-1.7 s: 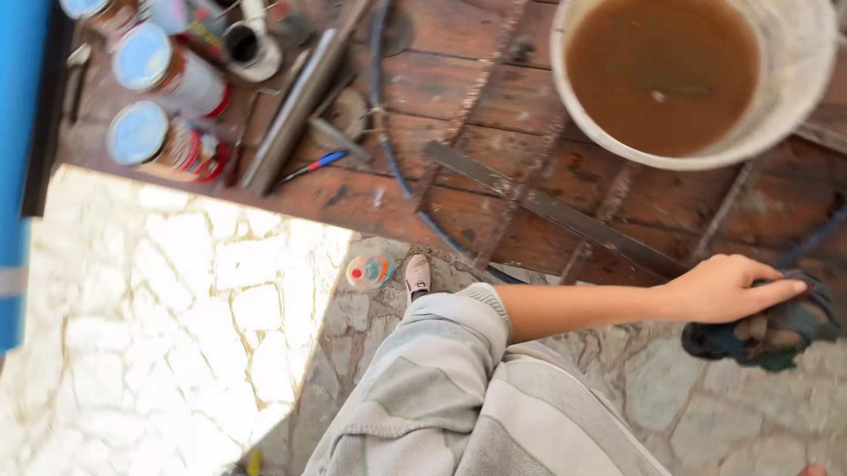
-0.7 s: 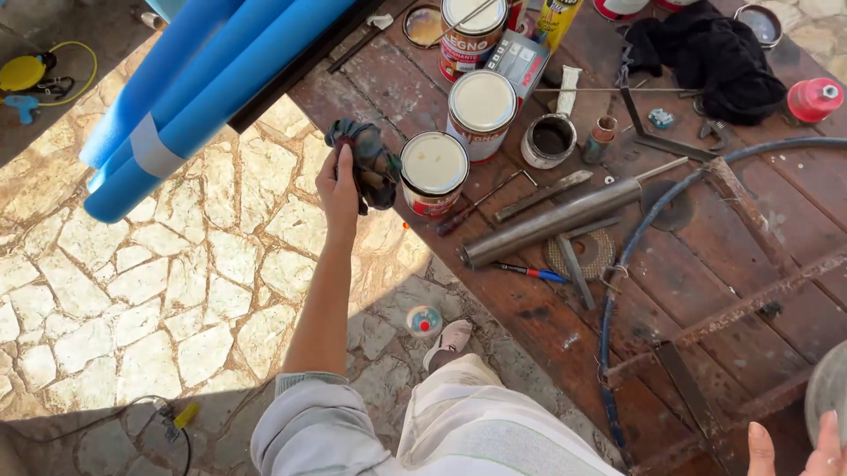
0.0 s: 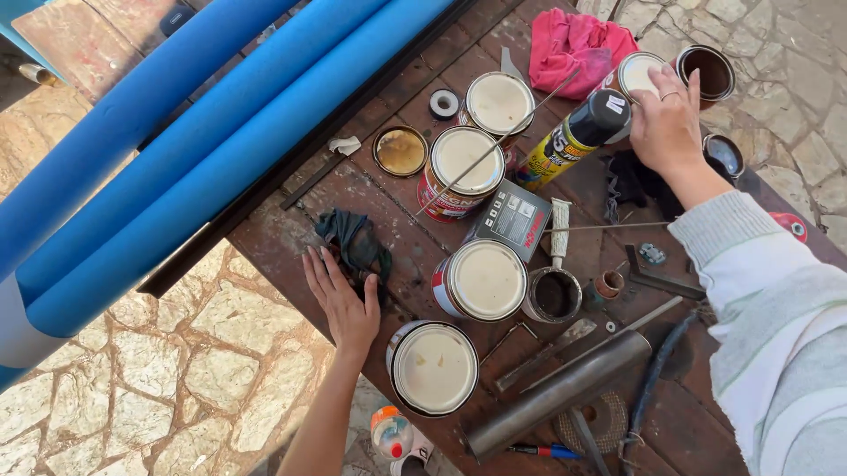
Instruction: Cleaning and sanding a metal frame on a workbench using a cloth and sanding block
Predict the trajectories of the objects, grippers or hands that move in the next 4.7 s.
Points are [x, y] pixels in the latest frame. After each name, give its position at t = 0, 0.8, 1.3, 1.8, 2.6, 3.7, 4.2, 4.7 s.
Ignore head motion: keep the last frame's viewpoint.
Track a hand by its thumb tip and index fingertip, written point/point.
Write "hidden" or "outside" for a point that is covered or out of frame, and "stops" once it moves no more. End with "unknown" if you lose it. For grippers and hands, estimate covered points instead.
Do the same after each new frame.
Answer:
grey cloth with green trim: hidden hidden outside outside outside outside outside [16, 82]
left hand: [371, 276]/[324, 249] [371, 274]/[328, 248] [368, 278]/[320, 255] outside outside outside unknown
right hand: [634, 109]/[631, 98] [597, 66]/[597, 57] [669, 39]/[661, 6] [834, 443]/[813, 399] outside [41, 111]/[69, 76] outside unknown

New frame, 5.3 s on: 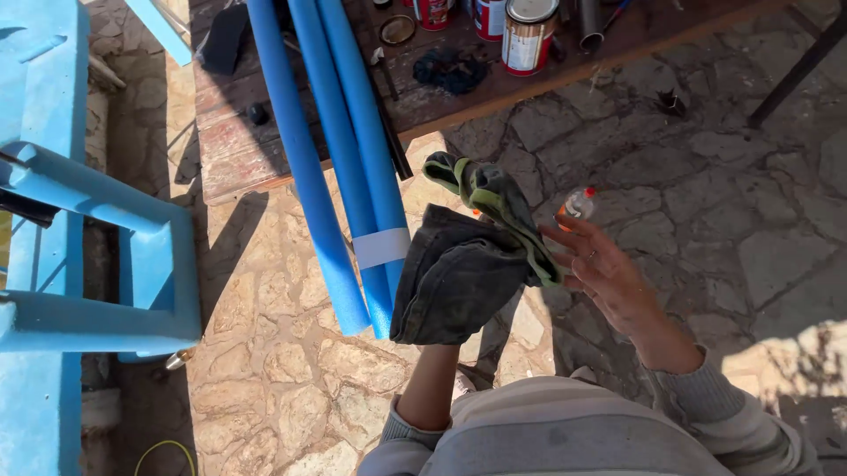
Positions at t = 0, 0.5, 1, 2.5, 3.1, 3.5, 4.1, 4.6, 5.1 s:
grey cloth with green trim: [466, 258] outside outside outside outside outside outside outside outside
left hand: [523, 254]/[525, 209] outside/[830, 248] outside outside outside outside outside outside outside
right hand: [571, 267]/[566, 222] outside outside outside outside outside outside outside outside

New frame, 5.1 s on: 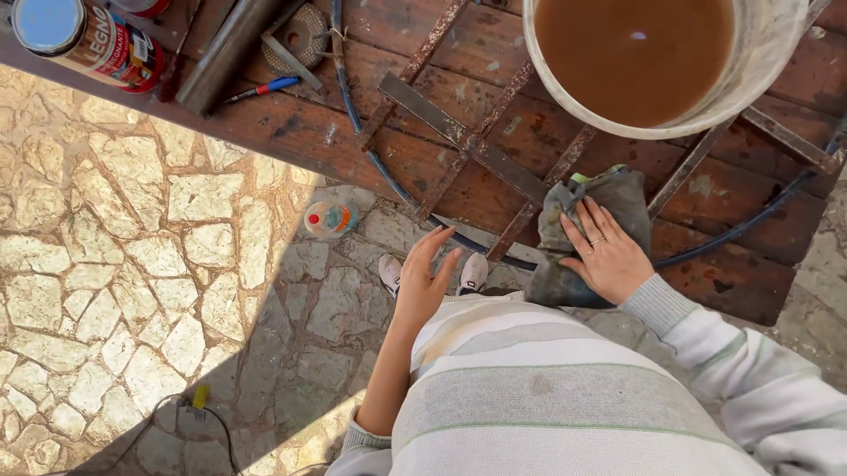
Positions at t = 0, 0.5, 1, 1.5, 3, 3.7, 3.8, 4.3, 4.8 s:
grey cloth with green trim: [593, 238] [574, 228] [646, 255] [486, 167] [459, 155] [542, 208] [563, 231] [345, 303] [374, 242]
left hand: [457, 252]/[454, 229] [445, 274]/[443, 251] [375, 294]/[375, 271] [261, 244]/[265, 224] [258, 250]/[264, 225] [339, 316]/[336, 284] [330, 319]/[326, 287] [363, 361]/[382, 310] [318, 327]/[329, 302]
right hand: [553, 257]/[553, 212] [540, 233]/[543, 191] [689, 233]/[673, 203] [439, 154]/[415, 132] [444, 141]/[427, 118] [570, 217]/[572, 205] [586, 242]/[593, 240] [383, 302]/[390, 291] [350, 266]/[354, 258]

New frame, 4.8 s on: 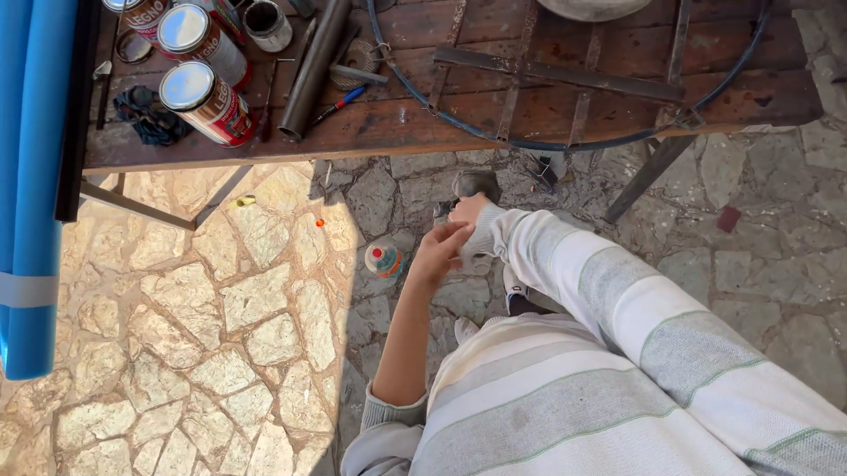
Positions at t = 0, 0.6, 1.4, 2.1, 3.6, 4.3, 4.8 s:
grey cloth with green trim: [472, 192] [450, 233] [461, 194] [461, 227] [354, 256] [450, 246] [445, 214]
left hand: [476, 227]/[468, 224] [551, 257]/[552, 256] [599, 317]/[579, 321] [603, 270]/[623, 242] [393, 208]/[388, 207] [407, 278]/[418, 221] [437, 243]/[432, 189]
right hand: [459, 219]/[457, 218] [458, 197]/[463, 200] [467, 162]/[483, 156] [462, 205]/[472, 206] [366, 344]/[315, 354] [414, 386]/[369, 382] outside

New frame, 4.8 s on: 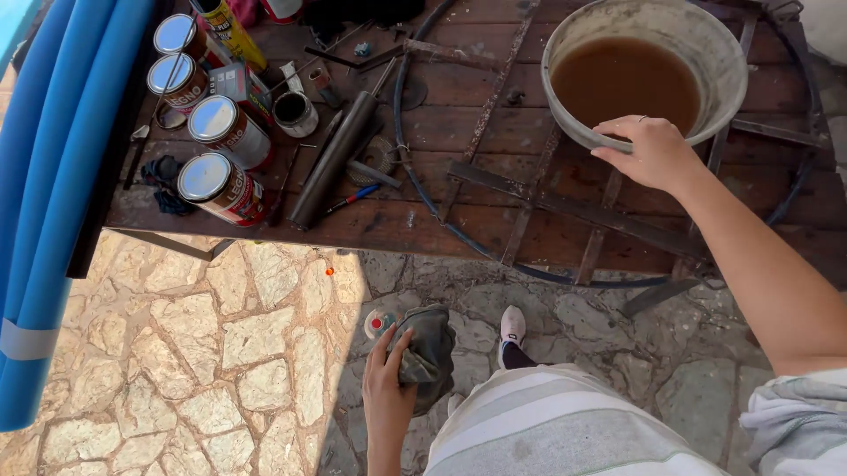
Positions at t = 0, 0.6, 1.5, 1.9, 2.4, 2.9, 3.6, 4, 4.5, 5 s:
grey cloth with green trim: [421, 354] [457, 279] [449, 224] [398, 211] [409, 220] [411, 230] stops
dark sandpaper sheet: hidden hidden [665, 29] [617, 92] [681, 214] [589, 217] [570, 221] [635, 240] [665, 240] [609, 233]
left hand: [408, 382]/[410, 328] [439, 317]/[441, 259] [422, 262]/[427, 208] [378, 246]/[393, 197] [395, 205]/[405, 163] [402, 206]/[404, 168] [404, 211]/[407, 174] [404, 206]/[408, 174] [409, 198]/[406, 170] [432, 194]/[411, 168]
right hand: [596, 156]/[592, 134] [607, 104]/[603, 82] [688, 1]/[687, 0] [633, 76]/[635, 71] [679, 227]/[694, 191] [571, 230]/[583, 202] [551, 234]/[569, 208] [600, 240]/[624, 220] [623, 236]/[648, 221] [592, 245]/[611, 217]

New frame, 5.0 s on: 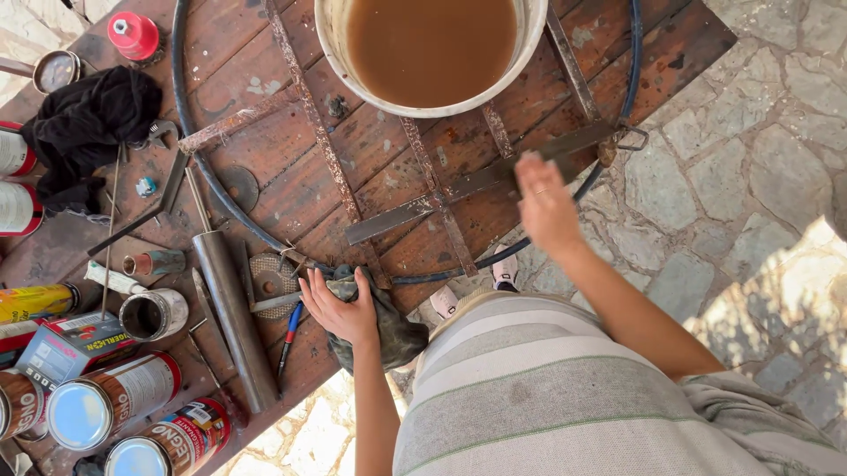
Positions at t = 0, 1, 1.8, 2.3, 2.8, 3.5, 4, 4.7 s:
grey cloth with green trim: [375, 321] [368, 315] [361, 313] [358, 311] [357, 310] [355, 310] [356, 315] [364, 312]
dark sandpaper sheet: [532, 172] [540, 156] [496, 196] [576, 148] [475, 180] [475, 179] [526, 170] [522, 169]
right hand: [525, 191]/[523, 158] [514, 188]/[515, 157] [490, 199]/[480, 175] [546, 169]/[545, 141] [472, 196]/[468, 171] [472, 196]/[470, 164] [518, 187]/[513, 164] [515, 197]/[511, 164]

